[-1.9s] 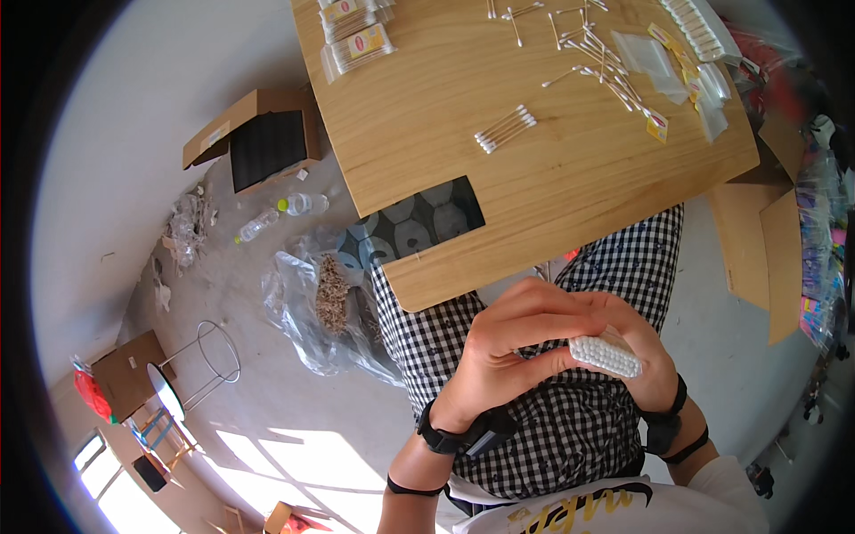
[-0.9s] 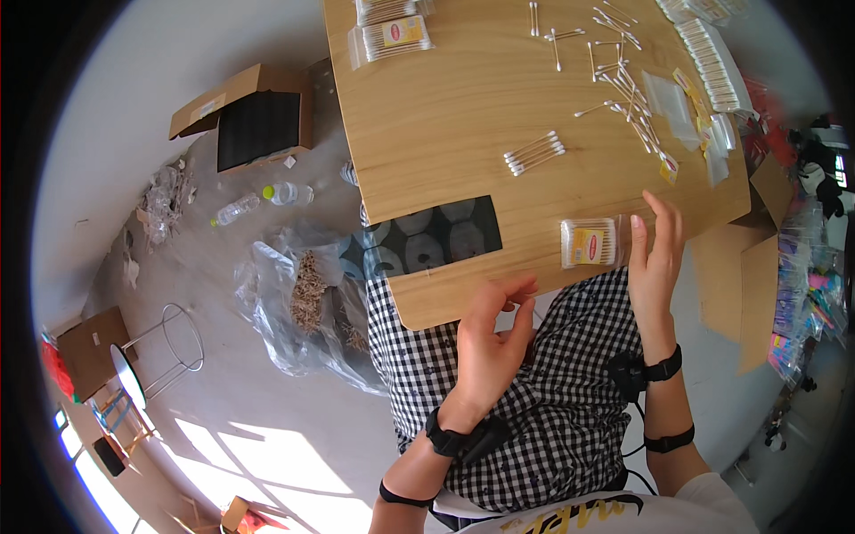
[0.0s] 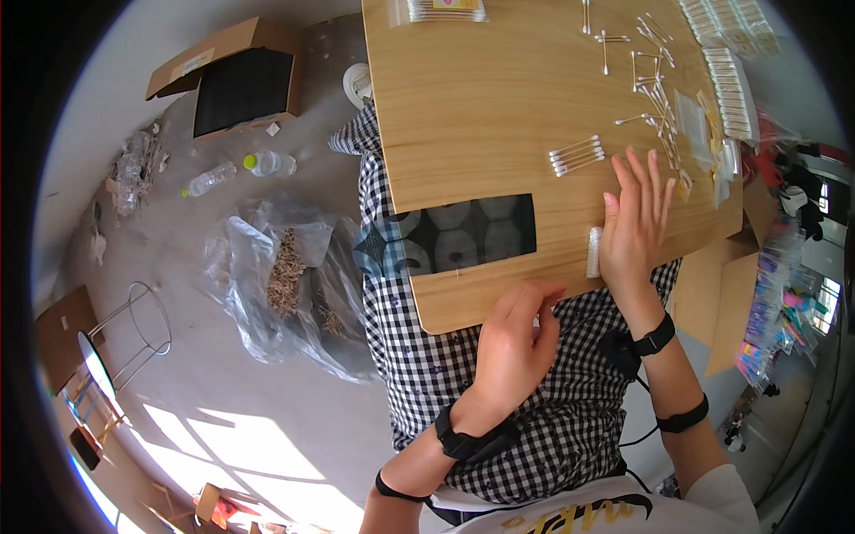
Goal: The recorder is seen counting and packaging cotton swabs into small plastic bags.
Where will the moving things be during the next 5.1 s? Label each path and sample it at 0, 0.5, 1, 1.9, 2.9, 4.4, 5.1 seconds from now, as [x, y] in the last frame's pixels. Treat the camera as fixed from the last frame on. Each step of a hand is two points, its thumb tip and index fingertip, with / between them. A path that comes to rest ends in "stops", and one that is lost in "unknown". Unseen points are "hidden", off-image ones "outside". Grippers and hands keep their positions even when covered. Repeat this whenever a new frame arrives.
labeled bag of cotton swabs: [598, 252] [599, 258] [581, 273] [578, 269] [585, 324] [580, 442] [587, 432]
left hand: [545, 312]/[560, 291] [594, 275]/[598, 233] [594, 292]/[581, 259] [584, 285]/[597, 270] [581, 349]/[573, 312] [579, 488]/[592, 467] [587, 478]/[587, 457]
right hand: [612, 194]/[620, 159] [623, 265]/[631, 242] [625, 275]/[623, 261] [605, 279]/[610, 272] [640, 304]/[631, 292] [581, 406]/[567, 418] [600, 391]/[579, 396]

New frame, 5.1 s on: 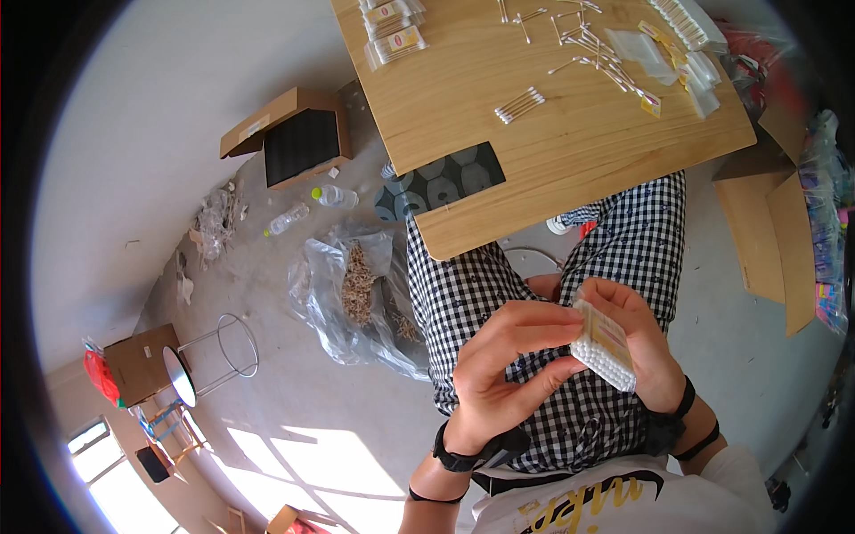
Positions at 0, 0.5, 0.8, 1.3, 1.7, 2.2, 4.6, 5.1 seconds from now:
labeled bag of cotton swabs: [603, 344] [604, 343] [602, 337] [596, 325] [575, 329] [599, 331] [623, 314] [611, 340]
left hand: [584, 370]/[571, 334] [586, 364]/[571, 333] [583, 361]/[572, 320] [600, 360]/[570, 296] [565, 339]/[536, 314] [554, 330]/[540, 320] [591, 338]/[566, 311] [613, 362]/[592, 288]
right hand: [599, 289]/[578, 297] [596, 291]/[570, 293] [600, 282]/[588, 296] [639, 288]/[626, 293] [632, 314]/[625, 305] [647, 332]/[660, 311] [674, 281]/[664, 283] [607, 270]/[597, 295]

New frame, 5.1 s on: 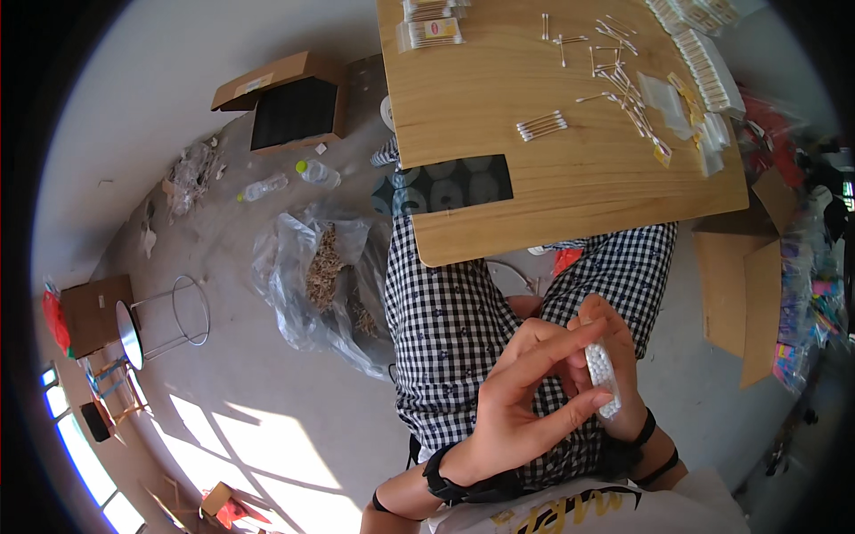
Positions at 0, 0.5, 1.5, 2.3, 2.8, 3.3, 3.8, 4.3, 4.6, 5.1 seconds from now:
labeled bag of cotton swabs: [601, 378] [601, 361] [604, 347] [595, 329] [597, 338] [603, 342] [595, 351] [596, 343] [626, 348] [629, 327]
left hand: [603, 400]/[597, 328] [596, 389]/[592, 312] [596, 367]/[576, 337] [590, 366]/[599, 332] [588, 369]/[595, 338] [599, 374]/[606, 347] [598, 384]/[597, 364] [605, 373]/[581, 339] [611, 368]/[602, 340] [609, 366]/[615, 330]
right hand: [604, 309]/[591, 332] [590, 300]/[589, 316] [635, 278]/[608, 311] [598, 282]/[567, 308] [606, 279]/[592, 319] [598, 278]/[591, 322] [599, 280]/[588, 322] [635, 282]/[615, 320] [675, 289]/[643, 317] [624, 271]/[613, 310]

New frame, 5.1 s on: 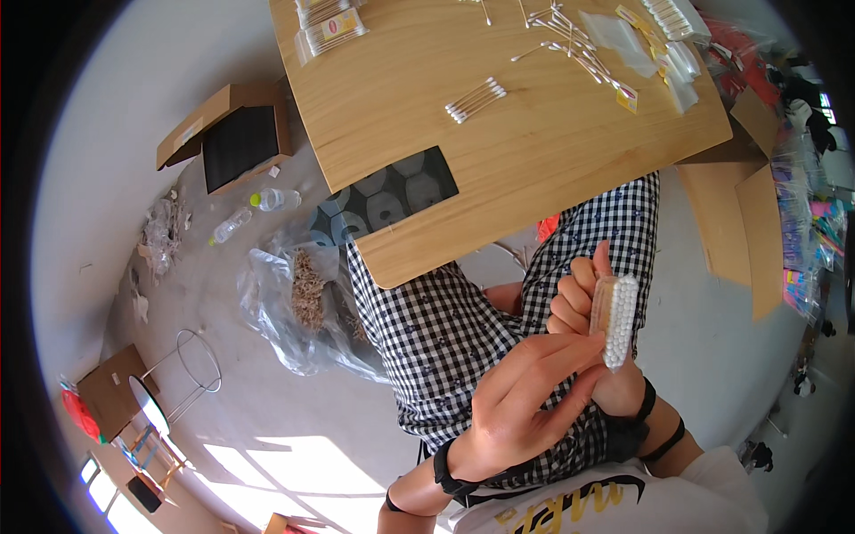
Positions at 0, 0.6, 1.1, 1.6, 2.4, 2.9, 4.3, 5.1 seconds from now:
labeled bag of cotton swabs: [615, 318] [571, 355] [572, 341] [589, 347] [583, 358] [577, 362] [576, 388] [590, 363]
left hand: [594, 371]/[592, 339] [554, 378]/[577, 348] [585, 355]/[549, 343] [605, 410]/[579, 328] [560, 376]/[577, 329] [558, 378]/[570, 336] [559, 411]/[558, 388] [572, 402]/[560, 359]
right hand: [604, 245]/[597, 295] [567, 259]/[559, 308] [626, 251]/[591, 294] [584, 247]/[582, 305] [566, 260]/[570, 318] [559, 266]/[568, 320] [535, 309]/[517, 351] [679, 360]/[642, 348]

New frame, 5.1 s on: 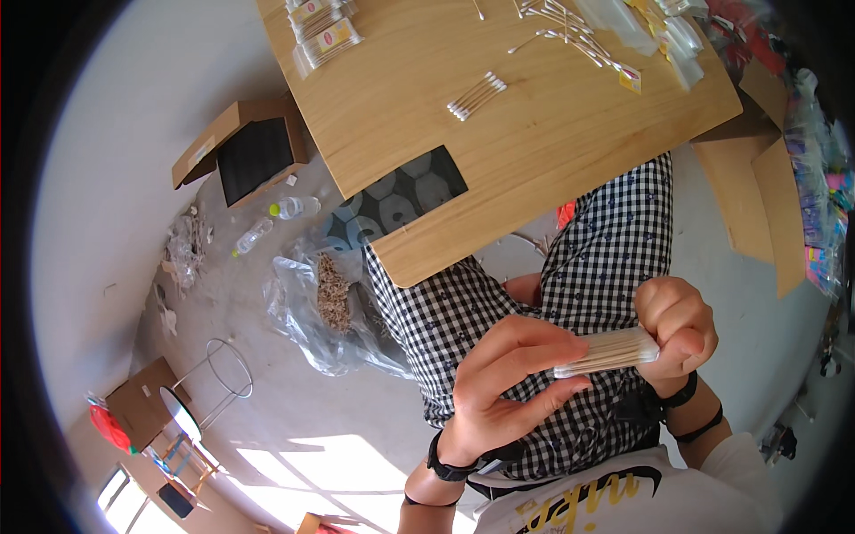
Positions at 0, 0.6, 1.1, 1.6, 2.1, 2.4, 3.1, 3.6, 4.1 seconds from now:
labeled bag of cotton swabs: [605, 351] [594, 342] [594, 336] [560, 311] [553, 310] [543, 305] [552, 303] [555, 276] [529, 182]
left hand: [589, 391]/[575, 348] [553, 369]/[557, 333] [570, 377]/[557, 315] [545, 337]/[542, 307] [535, 337]/[530, 318] [529, 325]/[512, 316] [543, 323]/[505, 296] [549, 325]/[534, 292] [506, 207]/[511, 193]
right hand: [693, 346]/[659, 334] [654, 272]/[640, 317] [640, 267]/[629, 309] [606, 333]/[603, 298] [593, 326]/[603, 318] [590, 334]/[600, 329] [589, 351]/[602, 346] [583, 310]/[593, 301] [558, 199]/[547, 183]

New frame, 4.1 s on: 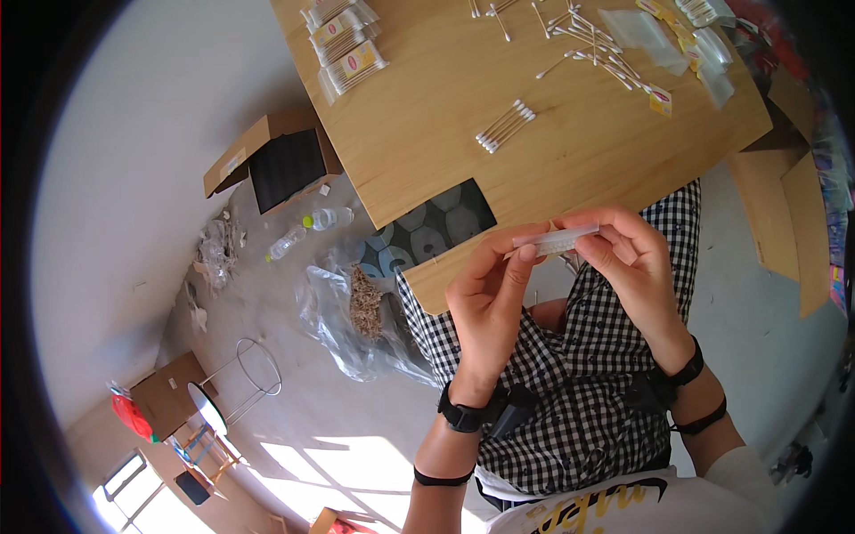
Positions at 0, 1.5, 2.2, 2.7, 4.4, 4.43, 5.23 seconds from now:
labeled bag of cotton swabs: [552, 242] [480, 146] [351, 66] stops
empty clear plastic bag: hidden hidden hidden hidden [529, 347] [536, 344] [501, 387]
left hand: [532, 250]/[538, 234] [439, 144]/[441, 136] [524, 178]/[551, 137] unknown
right hand: [583, 242]/[573, 225] [595, 214]/[593, 165] [657, 152]/[659, 131] [645, 60]/[646, 37] [611, 314]/[629, 281] [577, 371]/[581, 347] [538, 395]/[526, 383]

